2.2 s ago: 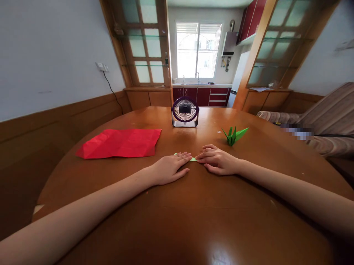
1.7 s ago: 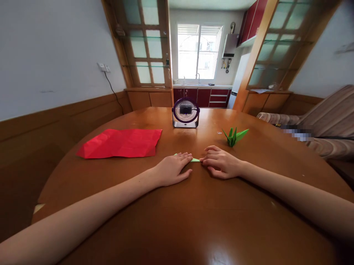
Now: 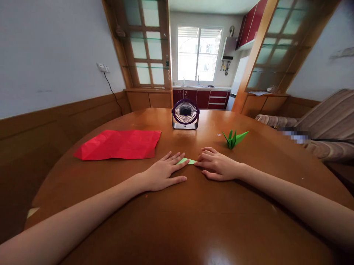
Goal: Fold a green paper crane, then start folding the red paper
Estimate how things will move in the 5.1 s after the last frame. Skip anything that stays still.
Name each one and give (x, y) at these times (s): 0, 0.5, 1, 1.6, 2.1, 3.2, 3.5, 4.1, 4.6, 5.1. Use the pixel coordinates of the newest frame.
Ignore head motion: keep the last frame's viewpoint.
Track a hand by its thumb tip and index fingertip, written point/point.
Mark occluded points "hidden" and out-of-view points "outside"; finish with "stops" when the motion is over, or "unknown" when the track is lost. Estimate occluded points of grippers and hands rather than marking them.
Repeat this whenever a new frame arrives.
light green folded paper: (188, 161) (190, 162) (191, 162) (182, 161) (181, 160) (185, 162) (187, 160) (189, 170) stops
left hand: (185, 180)/(190, 161) (186, 175)/(191, 165) (185, 175)/(191, 165) (172, 170)/(177, 165) (165, 167)/(170, 168) (185, 156)/(189, 158) (185, 154)/(187, 155) (190, 165)/(187, 165) (191, 165)/(191, 164) (190, 165)/(183, 166)
right hand: (204, 173)/(193, 167) (201, 172)/(194, 169) (205, 169)/(196, 169) (206, 167)/(198, 168) (206, 165)/(202, 167) (205, 159)/(202, 159) (202, 156)/(205, 156) (200, 163)/(199, 165) stops

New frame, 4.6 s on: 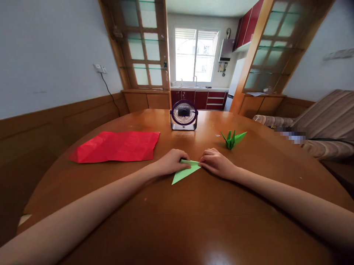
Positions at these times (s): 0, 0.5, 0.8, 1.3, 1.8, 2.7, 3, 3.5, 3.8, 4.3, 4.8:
light green folded paper: (186, 170) (186, 169) (186, 170) (187, 167) (196, 166) (205, 158) (215, 152) (221, 148) (224, 148) stops
darker green paper crane: (231, 141) (231, 141) (231, 141) (231, 141) (231, 141) (231, 141) (231, 141) (231, 141) (232, 139) (231, 137) (235, 134)
left hand: (190, 167)/(190, 166) (189, 167)/(182, 167) (190, 167)/(184, 169) (189, 162)/(189, 155) (188, 166)/(192, 160) (200, 168)/(203, 164) (213, 167)/(213, 159) (220, 164)/(217, 154) (222, 163)/(218, 153) stops
right hand: (200, 164)/(200, 167) (201, 164)/(200, 166) (201, 164)/(201, 167) (203, 161)/(202, 163) (208, 152)/(204, 150) (212, 168)/(208, 162) (220, 159)/(221, 161) (227, 155)/(234, 159) (232, 141)/(241, 150) (231, 139)/(237, 148) (236, 136)/(240, 144)

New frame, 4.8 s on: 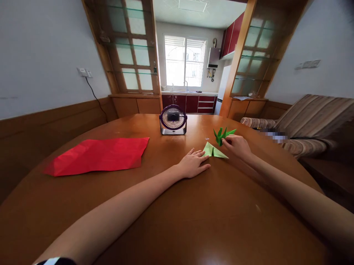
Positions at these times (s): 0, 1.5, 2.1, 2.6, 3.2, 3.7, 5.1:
darker green paper crane: (222, 137) (224, 142) (228, 146) (228, 145) (227, 145) (231, 143) (228, 146)
red paper sheet: (101, 155) (101, 155) (101, 155) (101, 155) (101, 155) (101, 155) (146, 166)
left hand: (211, 166)/(209, 157) (218, 165)/(216, 154) (213, 160)/(210, 155) (216, 162)/(214, 156) (218, 164)/(215, 154) (190, 138)/(189, 137) (141, 159)/(137, 150)
right hand: (222, 140)/(227, 147) (223, 142)/(228, 152) (233, 136)/(235, 139) (235, 136)/(235, 136) (227, 140)/(226, 140) (216, 148)/(214, 149) (180, 169)/(169, 167)

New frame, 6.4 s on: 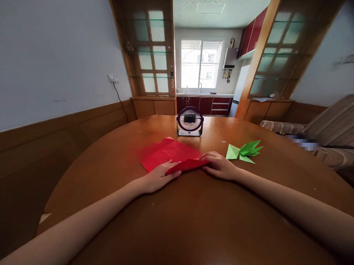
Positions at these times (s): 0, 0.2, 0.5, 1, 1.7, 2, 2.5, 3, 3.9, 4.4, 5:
red paper sheet: (175, 158) (179, 157) (185, 159) (189, 155) (189, 170) (190, 171) (187, 177) (191, 175) (191, 178) (192, 172) (191, 170)
left hand: (182, 172)/(188, 167) (181, 172)/(186, 174) (177, 164)/(182, 163) (172, 153)/(174, 156) (171, 164)/(169, 153) (177, 168)/(178, 159) (188, 159)/(188, 158) (191, 159)/(187, 155) (193, 158)/(187, 160) (191, 161)/(182, 161) (174, 163)/(170, 160)
right hand: (204, 168)/(199, 165) (212, 163)/(206, 162) (210, 164)/(211, 167) (208, 156)/(205, 153) (208, 163)/(203, 156) (207, 164)/(202, 158) (206, 165)/(200, 160) (201, 149)/(200, 144) (201, 147)/(200, 148) (205, 144)/(204, 146) (206, 145)/(204, 149)

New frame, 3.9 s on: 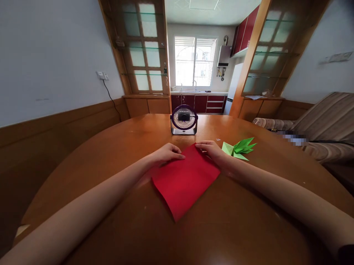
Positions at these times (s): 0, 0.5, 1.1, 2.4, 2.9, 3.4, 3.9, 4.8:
red paper sheet: (185, 179) (186, 172) (185, 170) (187, 169) (184, 168) (181, 167) (179, 168) (178, 169)
left hand: (187, 157)/(181, 160) (184, 161)/(175, 161) (167, 164)/(163, 161) (188, 166)/(187, 155) (186, 169)/(179, 154) (184, 171)/(175, 154) (177, 179)/(167, 155) (158, 191)/(163, 155)
right hand: (195, 146)/(194, 148) (198, 143)/(198, 145) (200, 144)/(198, 148) (193, 159)/(185, 147) (190, 166)/(188, 155) (186, 175)/(186, 159) (187, 184)/(188, 159) (198, 183)/(194, 158)

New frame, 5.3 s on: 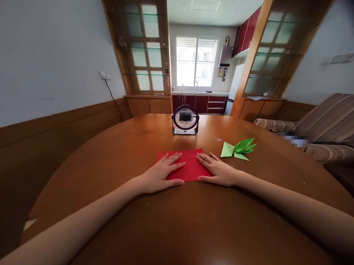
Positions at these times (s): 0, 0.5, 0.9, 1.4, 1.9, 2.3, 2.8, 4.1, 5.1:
left hand: (182, 183)/(186, 163) (185, 178)/(189, 177) (186, 181)/(185, 178) (187, 180)/(187, 176) (188, 178)/(184, 174) (185, 176)/(182, 177) (184, 172)/(178, 178) (184, 171)/(188, 170) (185, 177)/(187, 173)
right hand: (198, 181)/(196, 156) (193, 181)/(195, 158) (199, 179)/(191, 173) (200, 185)/(193, 176) (200, 177)/(193, 174) (201, 181)/(193, 176) (201, 164)/(201, 167) (199, 164)/(192, 161) (199, 176)/(191, 171)

